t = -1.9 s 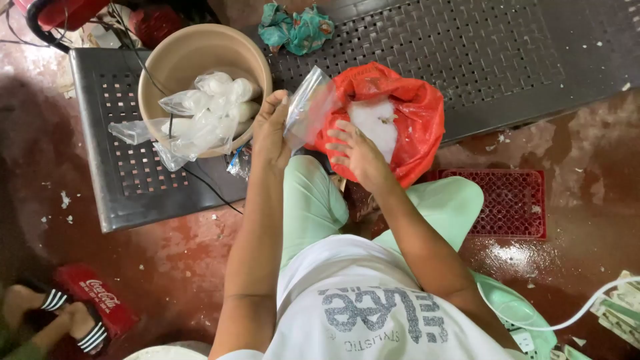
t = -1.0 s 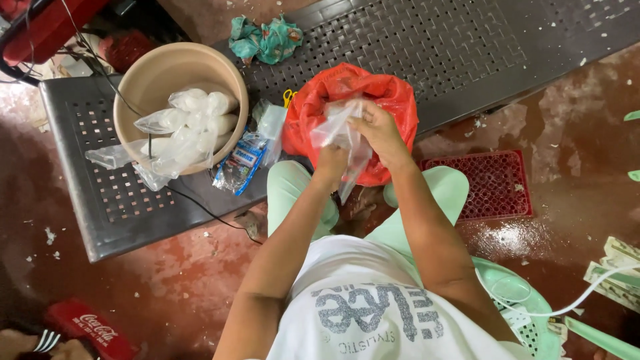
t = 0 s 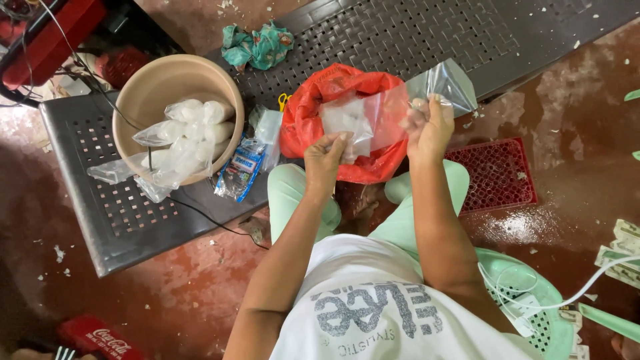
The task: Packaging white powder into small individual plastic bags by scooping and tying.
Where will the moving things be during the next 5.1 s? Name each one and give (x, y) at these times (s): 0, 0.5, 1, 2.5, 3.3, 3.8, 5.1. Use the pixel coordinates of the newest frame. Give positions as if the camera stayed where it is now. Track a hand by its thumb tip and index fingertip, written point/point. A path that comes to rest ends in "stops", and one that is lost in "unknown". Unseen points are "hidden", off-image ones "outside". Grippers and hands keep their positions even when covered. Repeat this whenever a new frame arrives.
small clear plastic bag: (390, 113) (388, 152) (365, 176) (369, 181) (374, 162) (370, 164) (336, 164)
left hand: (344, 137)/(348, 132) (374, 146)/(366, 158) (350, 150)/(344, 153) (366, 164)/(363, 165) (379, 169)/(370, 168) (369, 164)/(362, 153) (324, 169)/(343, 154)
right hand: (437, 96)/(432, 96) (410, 129)/(410, 123) (366, 140)/(364, 145) (369, 184)/(371, 178) (386, 149)/(388, 155) (387, 159)/(387, 148) (344, 184)/(342, 182)

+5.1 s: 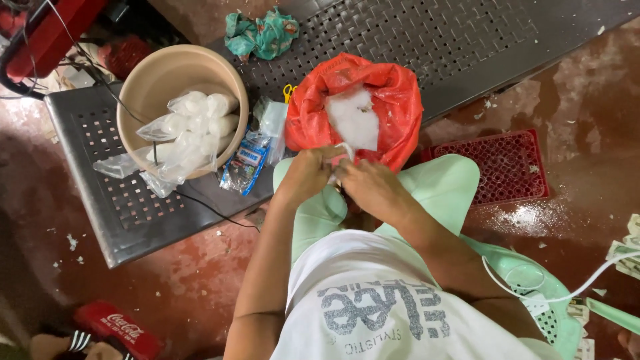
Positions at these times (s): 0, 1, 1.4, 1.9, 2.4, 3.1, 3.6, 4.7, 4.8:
small clear plastic bag: (341, 160) (269, 139) (261, 142) (260, 144) (265, 137) (266, 141) (263, 146) stops
red plastic sack of white powder: (353, 112) (353, 112) (353, 112) (353, 112) (353, 112) (353, 112) (357, 110) (360, 101) (361, 101)
left hand: (329, 165)/(348, 150) (260, 145)/(251, 132) (252, 149)/(243, 136) (253, 151)/(243, 137) (258, 147)/(259, 132) (258, 147)/(258, 137) (256, 154)/(258, 146) (259, 158)/(260, 146) (252, 160)/(255, 148)
right hand: (349, 181)/(346, 179) (372, 107)/(370, 103) (371, 124)/(369, 126) (380, 102)/(382, 96) (385, 117)/(386, 111) (379, 106)/(378, 103) (387, 108)/(385, 93) (397, 92)/(406, 95) (389, 107)/(391, 115)

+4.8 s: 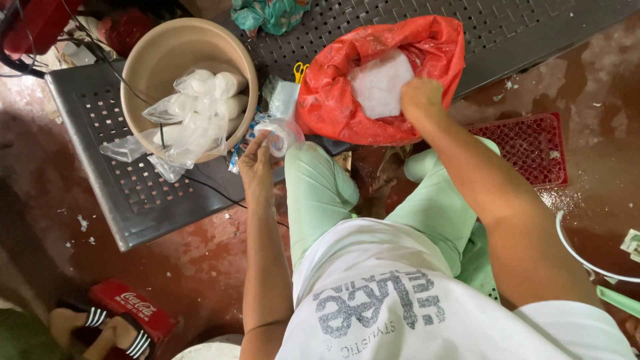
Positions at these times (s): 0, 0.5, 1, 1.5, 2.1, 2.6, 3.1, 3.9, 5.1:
small clear plastic bag: (278, 135) (282, 132) (281, 133) (308, 95) (385, 75) (374, 79) (393, 89) (393, 86) (354, 80)
gold spoon: hidden (402, 74) hidden hidden (418, 86) (425, 93) (443, 76) (437, 71) (407, 93)
left hand: (266, 148)/(269, 135) (276, 140)/(277, 128) (273, 139)/(273, 129) (312, 110)/(305, 89) (377, 82)/(375, 60) (369, 92)/(364, 66) (390, 99)/(391, 72) (395, 97)/(388, 75) (349, 89)/(348, 63)
right hand: (410, 90)/(411, 98) (414, 82)/(412, 83) (413, 76)/(416, 72) (418, 105)/(414, 105) (435, 72)/(425, 79) (438, 90)/(425, 88) (463, 73)/(447, 72) (447, 78)/(436, 78) (428, 88)/(416, 89)

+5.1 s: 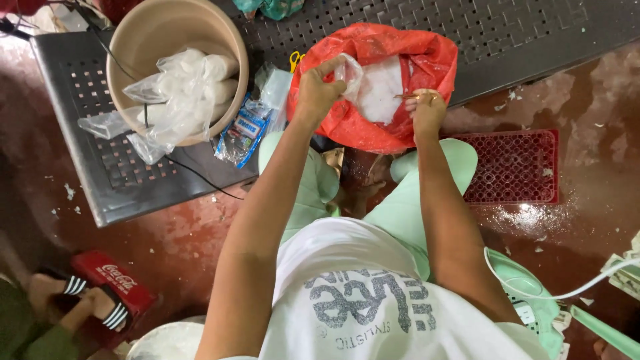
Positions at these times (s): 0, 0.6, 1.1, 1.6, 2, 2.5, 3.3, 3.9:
small clear plastic bag: (348, 78) (353, 92) (374, 98) (368, 87) (371, 92) (364, 95) (372, 88) (355, 93)
gold spoon: (405, 96) (417, 99) (435, 86) (433, 83) (432, 80) (411, 103) (411, 88) (410, 76)
left hand: (342, 87)/(343, 59) (345, 103)/(346, 73) (365, 102)/(368, 75) (386, 108)/(384, 83) (362, 106)/(360, 80) (357, 105)/(354, 75) (376, 114)/(382, 85) (349, 105)/(341, 75)
right hand: (428, 93)/(415, 93) (439, 100)/(432, 95) (475, 86)/(461, 82) (388, 81)/(392, 82) (464, 76)/(448, 80) (430, 98)/(419, 100) (396, 83)/(397, 81) (426, 80)/(419, 78)

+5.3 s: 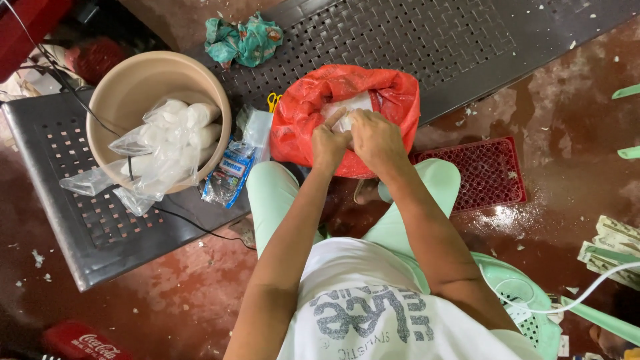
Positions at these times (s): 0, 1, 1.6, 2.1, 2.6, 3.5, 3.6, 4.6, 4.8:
small clear plastic bag: (340, 119) (333, 119) (352, 125) (334, 116) (329, 114) (344, 126) (346, 127) (329, 126) (327, 126)
gold spoon: hidden (380, 129) (392, 109) (379, 110) (368, 111) (396, 115) (391, 113) (373, 109) (370, 117)
left hand: (348, 136)/(344, 112) (330, 132)/(322, 103) (340, 138)/(336, 108) (341, 134)/(334, 102) (327, 122)/(314, 96) (334, 139)/(329, 110) (338, 139)/(333, 108) (326, 136)/(320, 108) (324, 137)/(318, 111)
right hand: (357, 125)/(357, 125) (392, 124)/(383, 124) (424, 100)/(412, 101) (344, 129)/(347, 125) (386, 109)/(380, 109) (425, 104)/(414, 105) (422, 100)/(411, 102) (388, 104)/(383, 106) (385, 112)/(379, 114)

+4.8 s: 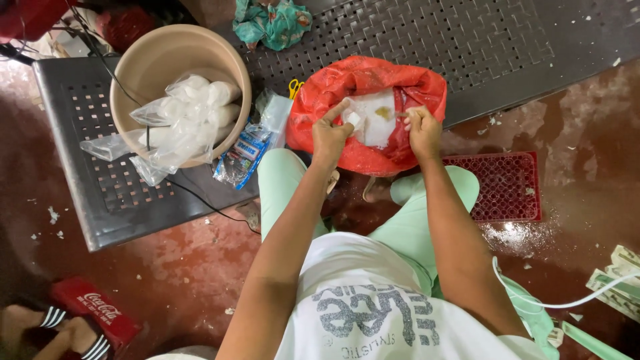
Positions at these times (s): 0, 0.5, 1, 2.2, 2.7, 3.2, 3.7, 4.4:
small clear plastic bag: (353, 118) (357, 118) (366, 120) (356, 117) (356, 117) (357, 119) (358, 95) (362, 116)
gold spoon: (397, 114) (403, 129) (420, 106) hidden hidden hidden (402, 121) (429, 110)
left hand: (349, 129)/(346, 102) (352, 131)/(351, 103) (361, 134)/(363, 104) (354, 133)/(351, 106) (350, 132)/(349, 107) (353, 131)/(355, 106) (354, 104)/(353, 73) (355, 131)/(356, 98)
right hand: (413, 110)/(407, 113) (416, 122)/(407, 123) (451, 95)/(438, 97) (380, 119)/(380, 118) (380, 112)/(379, 113) (399, 102)/(402, 105) (421, 118)/(413, 117) (464, 103)/(451, 102)

